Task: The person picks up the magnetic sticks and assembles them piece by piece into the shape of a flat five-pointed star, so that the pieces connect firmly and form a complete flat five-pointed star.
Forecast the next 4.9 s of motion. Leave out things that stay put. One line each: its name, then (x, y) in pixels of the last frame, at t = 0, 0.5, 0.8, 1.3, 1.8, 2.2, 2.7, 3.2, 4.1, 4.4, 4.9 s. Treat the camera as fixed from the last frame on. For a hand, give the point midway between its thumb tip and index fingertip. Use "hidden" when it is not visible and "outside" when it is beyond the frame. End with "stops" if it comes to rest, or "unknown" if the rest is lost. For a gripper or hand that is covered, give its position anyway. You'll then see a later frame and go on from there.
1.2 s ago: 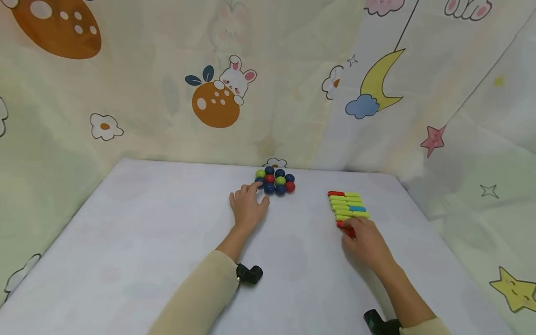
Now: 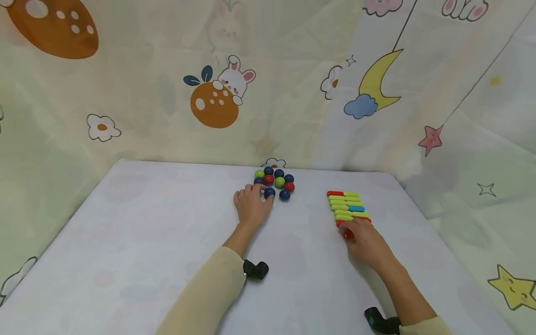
dark blue magnetic ball: (270, 194) (267, 200) (265, 205) (265, 220) (268, 228) (268, 232) (267, 232) stops
red magnetic stick: (348, 234) (345, 232) (338, 231) (324, 229) (309, 229) (294, 231) (284, 232) (284, 233) (280, 233) (280, 234) (276, 229)
left hand: (270, 192) (268, 199) (266, 205) (266, 219) (269, 229) stops
right hand: (345, 239) (341, 234) (334, 232) (319, 231) (304, 231) (289, 233) (281, 235) (280, 236) (323, 221) (351, 227) (350, 231)

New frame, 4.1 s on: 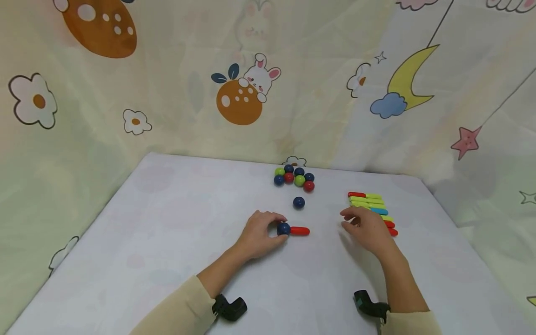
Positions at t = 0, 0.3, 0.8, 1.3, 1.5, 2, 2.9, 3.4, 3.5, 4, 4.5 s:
red magnetic stick: (300, 231) (300, 231) (296, 226) (296, 225) (294, 225) (287, 218) (279, 214) stops
red magnetic stick: (368, 228) (368, 228) (367, 228) (369, 226) (369, 225) (357, 220) (313, 225) (300, 229) stops
right hand: (344, 222) (373, 229) (372, 233) (371, 232) (370, 230) (360, 226) (315, 230) (301, 233) stops

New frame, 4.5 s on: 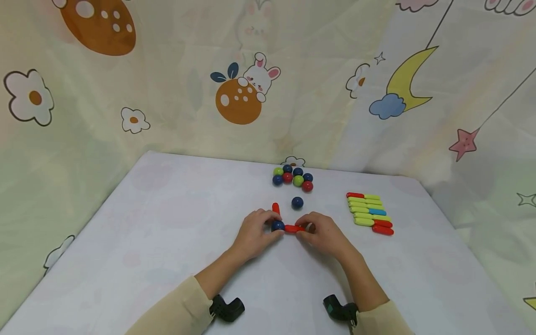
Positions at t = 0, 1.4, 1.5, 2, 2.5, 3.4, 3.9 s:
dark blue magnetic ball: (297, 202) (310, 211) (313, 213) (316, 227) (313, 228) (308, 227) (308, 227)
right hand: (299, 232) (309, 210) (314, 213) (316, 229) (313, 228) (326, 221) (375, 219)

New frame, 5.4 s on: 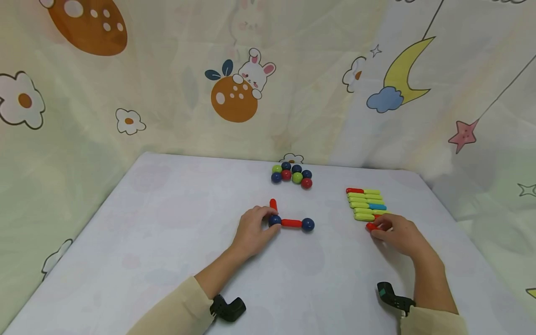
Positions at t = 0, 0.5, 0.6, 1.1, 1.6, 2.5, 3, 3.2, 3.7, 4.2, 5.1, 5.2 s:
dark blue magnetic ball: (307, 224) (307, 224) (307, 224) (307, 224) (307, 224) (307, 224) (306, 227) (305, 228) (299, 235) (292, 239) (283, 245) (282, 246)
red magnetic stick: (291, 222) (291, 223) (291, 223) (291, 223) (292, 223) (292, 223) (289, 224) (289, 224) (285, 227) (279, 227) (275, 229) (275, 230)
red magnetic stick: (375, 225) (367, 222) (364, 221) (345, 215) (322, 207) (314, 212) (314, 215) (314, 217) (313, 226) (308, 235) (300, 247) (300, 248)
left hand: (280, 221) (280, 221) (280, 221) (280, 221) (280, 221) (280, 221) (279, 220) (278, 220) (276, 218) (270, 212) stops
right hand: (377, 231) (368, 226) (365, 224) (346, 210) (325, 202) (317, 206) (318, 208) (318, 209) (317, 219) (312, 229) (315, 206) (316, 201)

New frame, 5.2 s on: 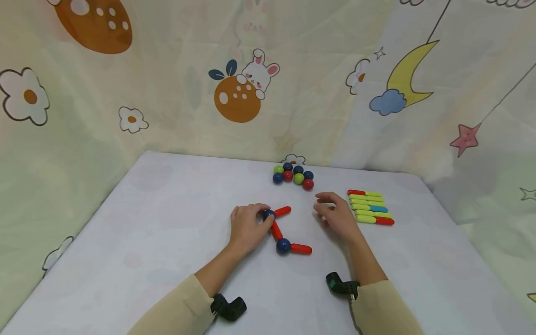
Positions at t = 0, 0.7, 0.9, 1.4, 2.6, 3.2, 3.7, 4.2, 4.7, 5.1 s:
red magnetic ball: (307, 184) (307, 187) (305, 190) (308, 198) (297, 208) stops
right hand: (318, 202) (310, 185) (309, 188) (311, 195) (302, 204) (312, 201) (346, 204) (368, 220) (366, 221) (367, 210)

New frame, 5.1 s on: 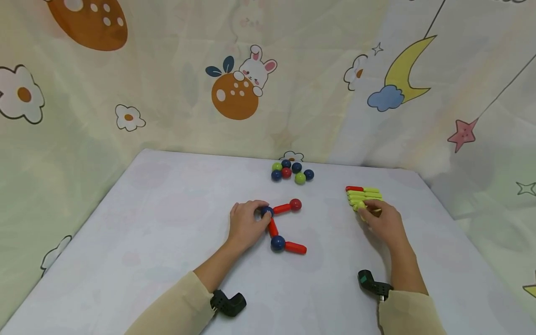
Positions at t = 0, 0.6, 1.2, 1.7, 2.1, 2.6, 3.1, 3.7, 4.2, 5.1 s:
dark blue magnetic ball: (267, 212) (267, 212) (267, 212) (266, 212) (267, 214) (268, 235) (259, 249) stops
dark blue magnetic ball: (278, 244) (278, 243) (278, 244) (278, 244) (279, 245) (296, 261) (294, 268) (294, 266) stops
red magnetic stick: (282, 208) (282, 208) (282, 208) (282, 208) (281, 210) (278, 223) (266, 238) stops
red magnetic stick: (273, 227) (273, 227) (272, 227) (272, 227) (273, 230) (282, 248) (277, 259) stops
red magnetic stick: (296, 248) (296, 248) (296, 248) (296, 248) (298, 250) (312, 256) (308, 258) (307, 255) (305, 252) (305, 250)
red magnetic ball: (296, 205) (296, 205) (296, 205) (296, 205) (295, 205) (288, 213) (272, 217) stops
lime green magnetic stick: (364, 208) (347, 202) (317, 208) (310, 208) (310, 209) (303, 210) (287, 213) (284, 212) stops
lime green magnetic ball: (300, 179) (300, 179) (300, 179) (300, 179) (300, 179) (300, 179) (300, 179) (300, 179) (299, 178) (301, 194)
right hand: (365, 207) (344, 201) (313, 208) (308, 209) (307, 209) (301, 211) (287, 213) (297, 198) (302, 181) (301, 193)

